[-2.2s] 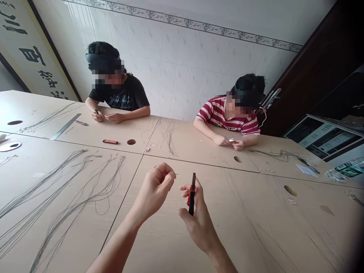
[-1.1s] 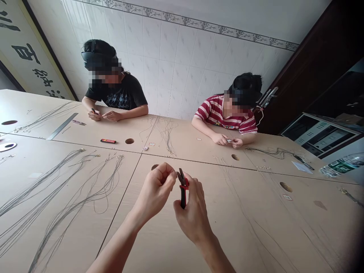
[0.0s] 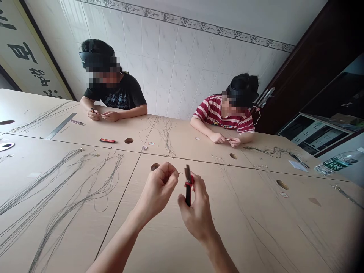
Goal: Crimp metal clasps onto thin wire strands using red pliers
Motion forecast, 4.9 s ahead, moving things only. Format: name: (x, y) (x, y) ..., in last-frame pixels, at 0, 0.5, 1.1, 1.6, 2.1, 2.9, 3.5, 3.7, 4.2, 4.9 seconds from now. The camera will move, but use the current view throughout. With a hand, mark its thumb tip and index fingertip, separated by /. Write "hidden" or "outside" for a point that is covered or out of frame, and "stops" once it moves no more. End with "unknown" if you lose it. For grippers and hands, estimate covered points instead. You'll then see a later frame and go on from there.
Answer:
red and black pliers: (188, 184) (201, 176) (200, 176) (201, 177) (199, 175) (198, 178) (199, 179) (199, 178) (188, 181) (187, 181)
thin wire strand with metal clasp: (179, 174) (182, 176) (182, 177) (182, 176) (179, 173) (182, 177) (183, 177) (182, 177) (174, 168) (177, 169)
left hand: (176, 174)/(174, 182) (178, 175)/(175, 184) (178, 178)/(175, 185) (177, 177)/(174, 185) (173, 173)/(170, 180) (180, 174)/(175, 184) (180, 174)/(175, 184) (180, 174)/(174, 184) (172, 166)/(170, 175) (177, 172)/(175, 182)
right hand: (184, 194)/(182, 174) (188, 174)/(187, 174) (186, 174)/(187, 175) (186, 175)/(188, 174) (185, 176)/(186, 173) (185, 177)/(184, 176) (186, 177)/(185, 175) (186, 178)/(185, 173) (189, 189)/(183, 177) (189, 190)/(183, 178)

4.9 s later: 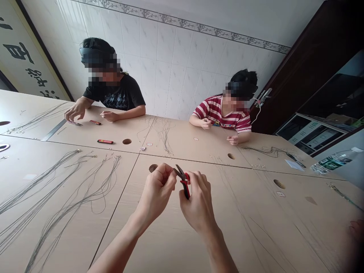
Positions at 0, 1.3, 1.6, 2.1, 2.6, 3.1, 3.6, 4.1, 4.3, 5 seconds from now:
thin wire strand with metal clasp: (175, 170) (174, 170) (175, 169) (177, 171) (178, 173) (180, 173) (181, 177) stops
left hand: (174, 173)/(172, 183) (171, 170)/(170, 179) (174, 169)/(173, 179) (176, 175)/(173, 183) (177, 175)/(174, 184) (177, 174)/(177, 183) (178, 179)/(174, 190) (183, 177)/(179, 189) (182, 177)/(182, 188) (181, 177)/(183, 187)
right hand: (187, 191)/(181, 179) (188, 189)/(184, 183) (187, 192)/(181, 184) (188, 192)/(183, 184) (187, 190)/(184, 190) (188, 189)/(183, 190) (188, 189)/(185, 191) (189, 189)/(187, 192) (189, 190)/(188, 191) (190, 189)/(183, 183)

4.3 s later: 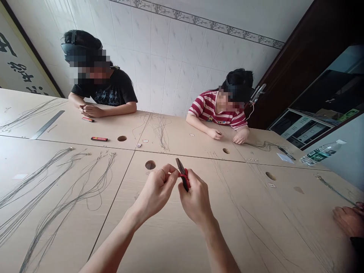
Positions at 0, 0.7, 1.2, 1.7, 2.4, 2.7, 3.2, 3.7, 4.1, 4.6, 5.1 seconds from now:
thin wire strand with metal clasp: (179, 172) (179, 171) (179, 170) (182, 169) (174, 172) (174, 173) (172, 167) (169, 169) stops
left hand: (177, 172)/(177, 182) (176, 171)/(177, 180) (175, 170)/(178, 179) (186, 171)/(165, 182) (173, 174)/(156, 188) (173, 172)/(156, 184) (169, 168)/(169, 179) (167, 167)/(167, 175) (166, 174)/(166, 178) stops
right hand: (184, 183)/(183, 185) (185, 182)/(178, 178) (185, 181)/(179, 179) (184, 180)/(185, 184) (181, 185)/(179, 184) (181, 183)/(178, 182) (182, 183)/(179, 181) (180, 185)/(178, 184) (178, 188)/(176, 187) (178, 190)/(176, 189) (176, 184)/(176, 182)

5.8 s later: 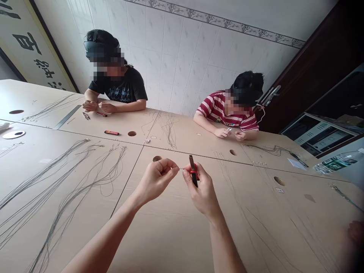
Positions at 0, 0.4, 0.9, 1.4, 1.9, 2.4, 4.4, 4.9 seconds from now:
red and black pliers: (193, 171) (192, 172) (192, 172) (191, 172) (195, 171) (194, 171) (215, 166) (209, 163)
thin wire strand with metal clasp: (181, 168) (181, 169) (181, 169) (180, 170) (183, 172) (181, 170) (172, 195) (170, 211)
right hand: (185, 171)/(185, 173) (183, 171)/(184, 175) (184, 171)/(185, 177) (183, 172)/(185, 177) (186, 172)/(188, 178) (184, 172)/(186, 177) (207, 166)/(209, 171) (201, 163)/(203, 168)

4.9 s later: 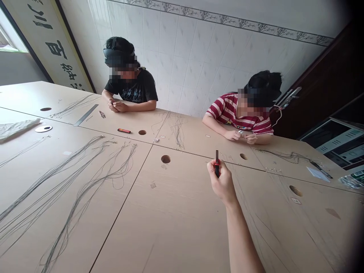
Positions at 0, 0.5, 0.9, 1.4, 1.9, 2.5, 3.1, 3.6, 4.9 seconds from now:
red and black pliers: (217, 165) (204, 166) (203, 167) (201, 170) (200, 172) (201, 171) (210, 171) (210, 174) (218, 177)
thin wire strand with metal clasp: (176, 209) (165, 222) (166, 208) (192, 169) (192, 167) (193, 167) (198, 176) (182, 161) (189, 168)
right hand: (209, 164)/(210, 169) (199, 165)/(200, 169) (198, 166)/(200, 169) (197, 168)/(199, 172) (197, 170)/(197, 173) (196, 169)/(198, 173) (204, 168)/(205, 174) (203, 171)/(204, 174) (212, 173)/(212, 174)

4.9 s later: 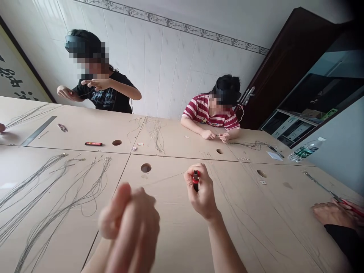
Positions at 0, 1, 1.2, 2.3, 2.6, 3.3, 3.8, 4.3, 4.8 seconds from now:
red and black pliers: (196, 180) (192, 182) (190, 182) (182, 174) (181, 175) (182, 174) (184, 172) (184, 173) (180, 175)
thin wire strand with metal clasp: (165, 178) (181, 175) (178, 176) (170, 164) (171, 163) (175, 167) (179, 170) (180, 170) (175, 173)
left hand: (132, 182)/(141, 217) (174, 166)/(179, 181) (169, 173)/(170, 186) (168, 165)/(166, 173) (169, 165)/(168, 172) (173, 168)/(171, 175) (177, 171)/(172, 182) (179, 170)/(164, 181) (173, 173)/(160, 185)
right hand: (190, 177)/(189, 179) (186, 176)/(186, 180) (184, 177)/(184, 181) (181, 179)/(177, 175) (182, 182)/(179, 177) (182, 179)/(179, 179) (184, 177)/(184, 181) (183, 177)/(184, 181) (179, 180)/(178, 182)

